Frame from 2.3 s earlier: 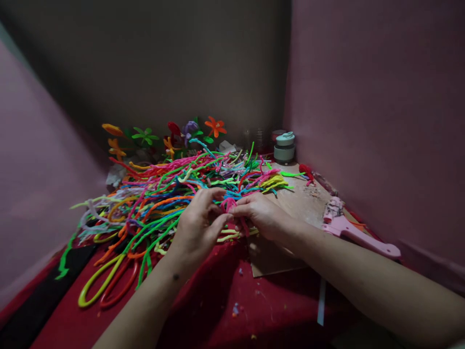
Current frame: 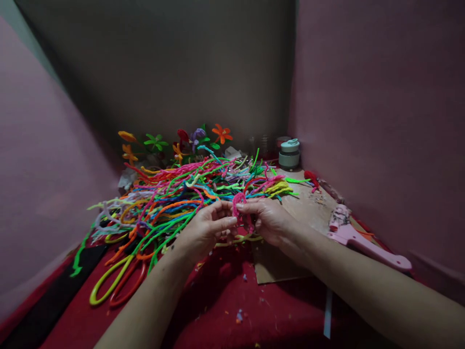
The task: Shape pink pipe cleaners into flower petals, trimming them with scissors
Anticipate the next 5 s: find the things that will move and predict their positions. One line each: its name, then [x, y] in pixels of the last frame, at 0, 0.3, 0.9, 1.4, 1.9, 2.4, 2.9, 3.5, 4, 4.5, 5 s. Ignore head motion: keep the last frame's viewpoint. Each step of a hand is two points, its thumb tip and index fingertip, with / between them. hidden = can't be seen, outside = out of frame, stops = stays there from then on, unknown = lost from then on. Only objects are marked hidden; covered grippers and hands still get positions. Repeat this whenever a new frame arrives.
pink pipe cleaner petal: [239, 207] [239, 203] [238, 207] [231, 200] [232, 200] [233, 201] [235, 200] [235, 209] [235, 213] [236, 209] [234, 214]
left hand: [238, 219]/[237, 209] [239, 212]/[236, 212] [237, 213]/[238, 220] [230, 206]/[229, 214] [235, 210]/[234, 215] [235, 212]/[237, 211] [235, 210]/[237, 212] [234, 216]/[233, 220] [231, 220]/[227, 228] [230, 216]/[233, 219] [237, 216]/[235, 226]
right hand: [237, 209]/[240, 211] [235, 208]/[238, 214] [238, 199]/[241, 209] [231, 217]/[236, 216] [236, 201]/[242, 203] [235, 204]/[242, 208] [240, 192]/[238, 198] [235, 200]/[238, 207] [234, 203]/[239, 208] [235, 202]/[239, 207] [234, 206]/[238, 211]

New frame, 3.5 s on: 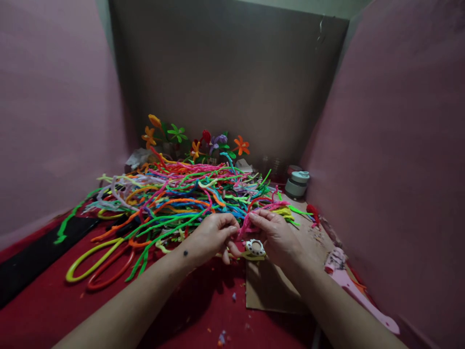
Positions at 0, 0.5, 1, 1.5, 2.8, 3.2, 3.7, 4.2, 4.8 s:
pink pipe cleaner petal: [246, 224] [245, 227] [247, 224] [244, 228] [239, 230] [236, 234] [239, 233] [241, 236] [248, 218]
left hand: [243, 230]/[241, 234] [239, 233]/[233, 240] [240, 229]/[240, 232] [246, 231]/[241, 240] [239, 224]/[238, 227] [240, 226]/[238, 232] [242, 225]/[241, 231] [242, 227]/[241, 233] [238, 234]/[237, 241]
right hand: [251, 215]/[250, 223] [248, 218]/[250, 224] [249, 217]/[250, 223] [247, 220]/[249, 227] [235, 235]/[232, 245] [234, 239]/[233, 248] [234, 237]/[235, 245] [236, 244]/[236, 247] [244, 226]/[248, 236]

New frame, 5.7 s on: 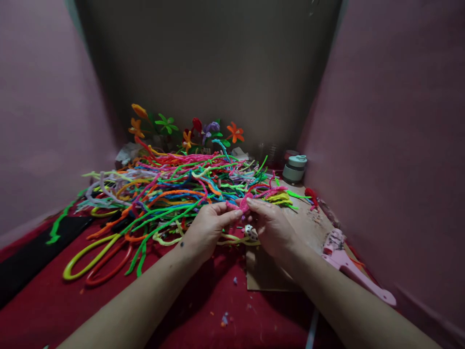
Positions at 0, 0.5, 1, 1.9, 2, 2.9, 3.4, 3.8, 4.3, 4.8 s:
right hand: [246, 202]/[244, 208] [245, 218]/[242, 211] [247, 219]/[244, 204] [247, 211]/[249, 201] [248, 207]/[248, 204] [247, 200]/[245, 206] [244, 204]/[249, 213] [248, 195]/[245, 211] stops

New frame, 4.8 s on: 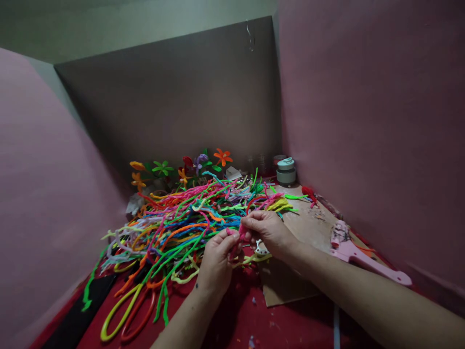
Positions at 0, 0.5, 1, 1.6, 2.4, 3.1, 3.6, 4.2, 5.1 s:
pink pipe cleaner petal: [243, 232] [241, 232] [242, 227] [243, 221] [240, 221] [246, 222] [237, 228] [233, 240] [236, 234]
left hand: [240, 234]/[241, 240] [238, 232]/[238, 241] [237, 231]/[235, 231] [240, 233]/[236, 232] [239, 231]/[239, 235] [241, 234]/[238, 230] [229, 225]/[230, 220] [232, 231]/[233, 241] [240, 235]/[240, 238]
right hand: [242, 219]/[244, 230] [240, 226]/[244, 232] [243, 218]/[247, 226] [241, 228]/[240, 219] [241, 225]/[240, 228] [241, 228]/[243, 232] [235, 234]/[240, 241] [233, 247]/[242, 255] [238, 244]/[247, 251]

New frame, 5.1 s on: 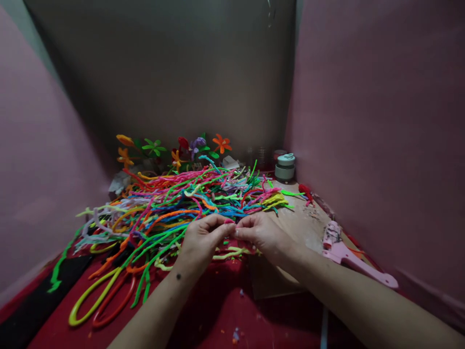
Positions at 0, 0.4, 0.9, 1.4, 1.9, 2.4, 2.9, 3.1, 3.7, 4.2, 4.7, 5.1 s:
pink pipe cleaner petal: [230, 224] [237, 211] [242, 217] [244, 213] [242, 216] [246, 209] [245, 212] [245, 211] [241, 217] stops
left hand: [234, 225]/[234, 229] [234, 222]/[232, 226] [230, 222]/[228, 231] [241, 235]/[243, 239] [238, 228]/[238, 235] [234, 226]/[234, 227] [238, 231]/[241, 242] [237, 233]/[239, 233] [237, 230]/[237, 238] [237, 225]/[237, 235] [240, 227]/[239, 236] [241, 226]/[239, 234]
right hand: [232, 234]/[241, 243] [235, 218]/[240, 225] [238, 228]/[240, 232] [237, 220]/[242, 226] [238, 219]/[238, 230] [239, 215]/[244, 221] [236, 220]/[237, 223] [237, 218]/[239, 223] [239, 221]/[236, 227] [236, 219]/[236, 221] [239, 213]/[238, 216] [240, 213]/[238, 215]

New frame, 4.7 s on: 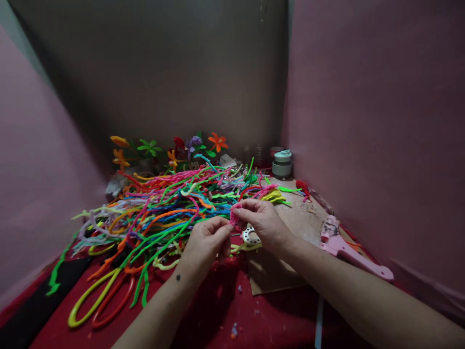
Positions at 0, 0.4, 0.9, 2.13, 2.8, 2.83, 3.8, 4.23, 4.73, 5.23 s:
pink pipe cleaner petal: [235, 214] [236, 214] [247, 189] [264, 189] [264, 189] [264, 189] hidden hidden hidden hidden
pink pipe cleaner strand: hidden hidden hidden [261, 179] [261, 179] [261, 179] [262, 179] [263, 179] [257, 178] [254, 186]
left hand: [236, 225]/[236, 234] [237, 224]/[235, 232] [251, 191]/[247, 195] [188, 202]/[190, 202] [192, 214]/[197, 212] [192, 214]/[196, 212] [192, 214]/[196, 214] [221, 195]/[224, 191] [256, 177]/[254, 176] [249, 178]/[248, 178]
right hand: [234, 211]/[233, 214] [236, 211]/[233, 213] [223, 265]/[216, 265] [298, 153]/[298, 149] [260, 178]/[260, 177] [260, 178]/[260, 178] unknown

